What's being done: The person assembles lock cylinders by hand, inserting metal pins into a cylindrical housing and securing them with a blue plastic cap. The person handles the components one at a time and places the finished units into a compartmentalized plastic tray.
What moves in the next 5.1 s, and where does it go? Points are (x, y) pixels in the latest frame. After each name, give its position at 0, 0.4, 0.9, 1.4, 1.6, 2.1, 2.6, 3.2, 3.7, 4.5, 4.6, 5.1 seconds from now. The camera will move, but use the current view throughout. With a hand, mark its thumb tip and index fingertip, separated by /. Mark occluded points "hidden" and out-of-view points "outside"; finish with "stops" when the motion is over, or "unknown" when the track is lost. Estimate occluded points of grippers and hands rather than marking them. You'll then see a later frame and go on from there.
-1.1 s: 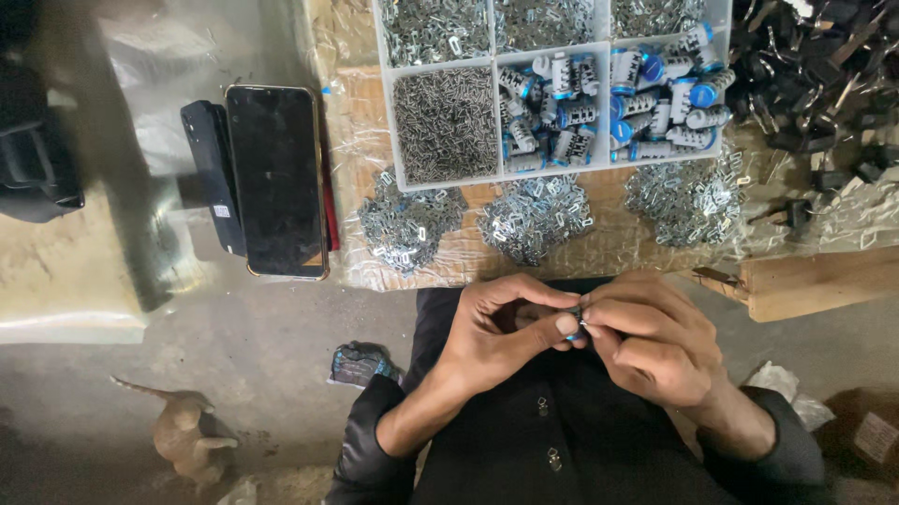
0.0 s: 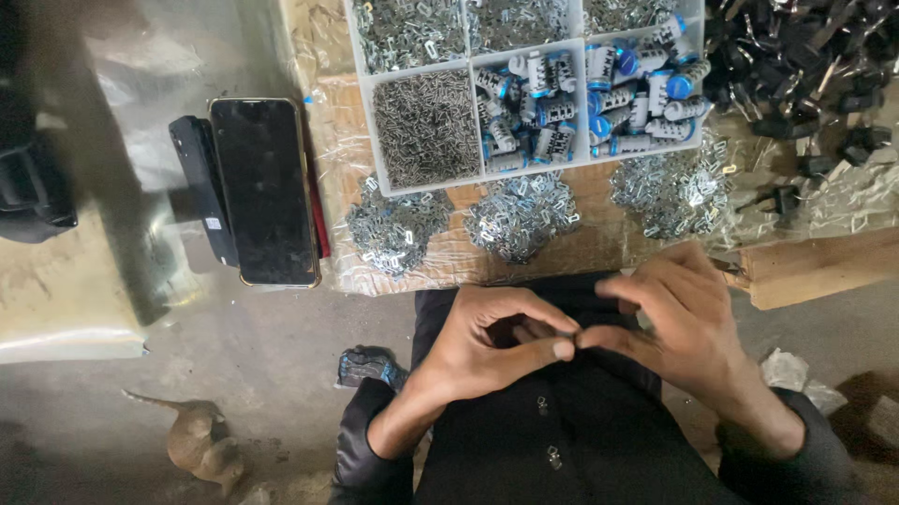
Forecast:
grey lock cylinder with blue cap: (573, 339) (555, 315) (561, 318) (558, 323) (555, 322) (507, 315) (517, 321) (435, 305) (430, 308) (467, 309) (476, 319) (405, 307)
left hand: (564, 350)/(567, 331) (553, 321)/(553, 294) (551, 320)/(556, 295) (548, 325)/(555, 302) (552, 323)/(557, 300) (510, 325)/(508, 295) (514, 330)/(512, 302) (431, 309)/(423, 289) (426, 314)/(417, 289) (467, 320)/(463, 291) (475, 334)/(473, 307) (404, 312)/(392, 289)
right hand: (583, 340)/(601, 290) (594, 273)/(616, 228) (571, 327)/(584, 330) (564, 318)/(611, 335) (557, 323)/(604, 339) (539, 294)/(535, 271) (554, 299)/(564, 297) (567, 245)/(567, 228) (450, 294)/(443, 251) (462, 313)/(480, 322) (486, 341)/(494, 328) (453, 294)/(454, 260)

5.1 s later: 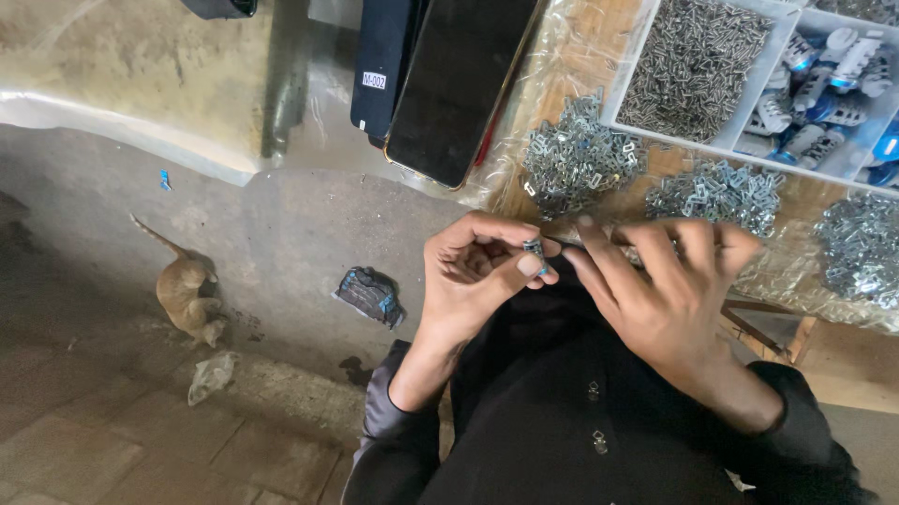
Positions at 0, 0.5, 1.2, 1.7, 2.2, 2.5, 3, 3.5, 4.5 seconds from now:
grey lock cylinder with blue cap: (535, 257) (599, 287) (650, 369) (656, 336) (675, 354) (694, 367) (678, 337) hidden hidden
key with black plastic head: outside outside outside outside (846, 349) (732, 365) hidden hidden hidden
left hand: (531, 261)/(529, 233) (587, 294)/(599, 264) (643, 378)/(660, 354) (651, 355)/(637, 326) (688, 373)/(698, 336) (698, 373)/(708, 350) (693, 358)/(694, 326) (657, 303)/(642, 291) (874, 165)/outside
right hand: (572, 263)/(593, 231) (626, 290)/(646, 292) (672, 397)/(717, 387) outside (703, 355)/(701, 335) (714, 331)/(709, 300) (702, 379)/(690, 336) outside outside

